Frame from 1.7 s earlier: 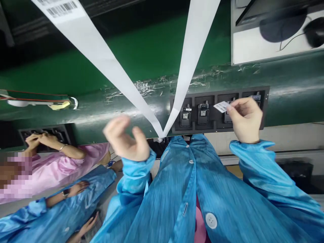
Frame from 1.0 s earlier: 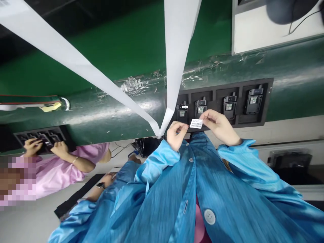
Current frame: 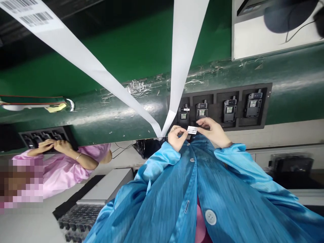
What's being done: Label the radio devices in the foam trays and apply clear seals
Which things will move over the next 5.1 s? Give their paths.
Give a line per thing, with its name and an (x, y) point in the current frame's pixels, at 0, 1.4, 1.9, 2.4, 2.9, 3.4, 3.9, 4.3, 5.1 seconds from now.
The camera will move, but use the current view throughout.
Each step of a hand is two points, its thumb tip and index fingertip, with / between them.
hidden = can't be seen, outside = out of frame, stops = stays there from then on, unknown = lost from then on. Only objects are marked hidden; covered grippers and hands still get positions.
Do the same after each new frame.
white barcode label: (192, 130) (184, 123) stops
left hand: (188, 132)/(187, 133) (180, 135)/(181, 128) (181, 136)/(182, 128) (180, 136)/(182, 128) (180, 136)/(182, 128) stops
right hand: (197, 128)/(197, 123) (186, 122)/(186, 122) (186, 122)/(186, 122) (186, 122)/(186, 122) (186, 122)/(186, 122) (186, 122)/(186, 122) (186, 122)/(186, 122) (186, 122)/(186, 121) (188, 133)/(183, 123)

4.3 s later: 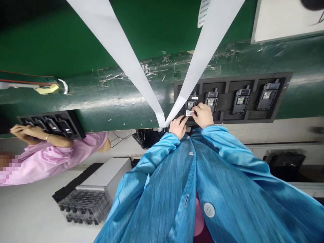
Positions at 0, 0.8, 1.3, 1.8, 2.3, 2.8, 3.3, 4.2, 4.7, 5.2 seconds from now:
left hand: (185, 126)/(188, 117) (185, 125)/(188, 116) (186, 114)/(192, 107) unknown
right hand: (192, 112)/(192, 111) (193, 124)/(189, 112) (198, 118)/(193, 114) unknown

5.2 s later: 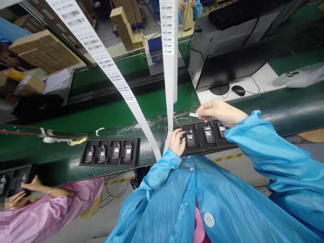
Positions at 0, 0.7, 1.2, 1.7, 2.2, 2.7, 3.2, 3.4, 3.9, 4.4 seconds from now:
small narrow barcode label: (194, 115) (191, 135) (191, 135) (193, 134) (192, 132) stops
left hand: (184, 138)/(185, 132) (186, 152)/(186, 146) (183, 151)/(184, 146) (184, 150)/(186, 144) (189, 154)/(193, 147) (193, 155)/(197, 153) (195, 155)/(197, 156) (193, 153)/(196, 152) (191, 153)/(195, 149) (191, 154)/(195, 149)
right hand: (194, 114)/(198, 117) (193, 136)/(196, 136) (194, 135)/(196, 136) (196, 134)/(197, 136) (195, 132)/(195, 133) stops

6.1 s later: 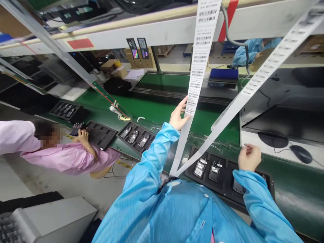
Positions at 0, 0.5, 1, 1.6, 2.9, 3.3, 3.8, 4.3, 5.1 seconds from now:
white barcode label: (190, 110) (196, 117) (199, 116) (201, 116) (239, 158) (216, 175) stops
long backing strip of large barcode labels: (190, 110) (196, 118) (196, 114) (195, 114) (193, 120) stops
left hand: (191, 114)/(187, 96) (193, 126)/(200, 105) (195, 119)/(200, 113) (196, 119)/(198, 114) (189, 149)/(185, 136) (209, 187)/(212, 181) stops
right hand: (245, 148)/(245, 145) (200, 122)/(201, 112) (206, 123)/(206, 119) (205, 123)/(207, 116) (247, 160)/(246, 160) (220, 174)/(219, 175) stops

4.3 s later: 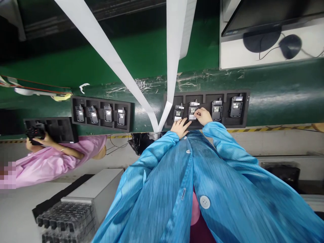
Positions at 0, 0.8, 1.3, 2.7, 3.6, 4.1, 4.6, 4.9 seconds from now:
left hand: (188, 131)/(191, 121) (188, 131)/(191, 121) (188, 131)/(191, 121) (188, 131)/(191, 121) (186, 128)/(191, 121) (185, 127)/(191, 121) (177, 118)/(181, 114) (163, 97)/(167, 91)
right hand: (195, 114)/(195, 115) (196, 114)/(195, 116) (196, 114)/(195, 115) (197, 116)/(194, 115) (196, 125)/(192, 115) (195, 126)/(192, 117) (201, 125)/(196, 116) (207, 121)/(201, 114)

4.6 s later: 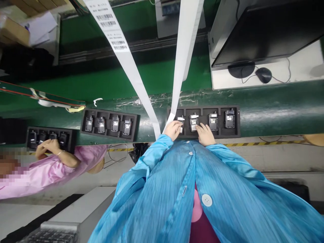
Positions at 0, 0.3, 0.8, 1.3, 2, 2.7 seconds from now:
left hand: (179, 127)/(182, 124) (169, 108)/(172, 104) (167, 105)/(169, 100) (170, 132)/(172, 129) (179, 141)/(180, 133) (178, 141)/(179, 132)
right hand: (201, 134)/(196, 126) (205, 131)/(200, 124) (202, 132)/(200, 128) (200, 128)/(200, 127) (199, 127)/(198, 126) (186, 132)/(183, 131)

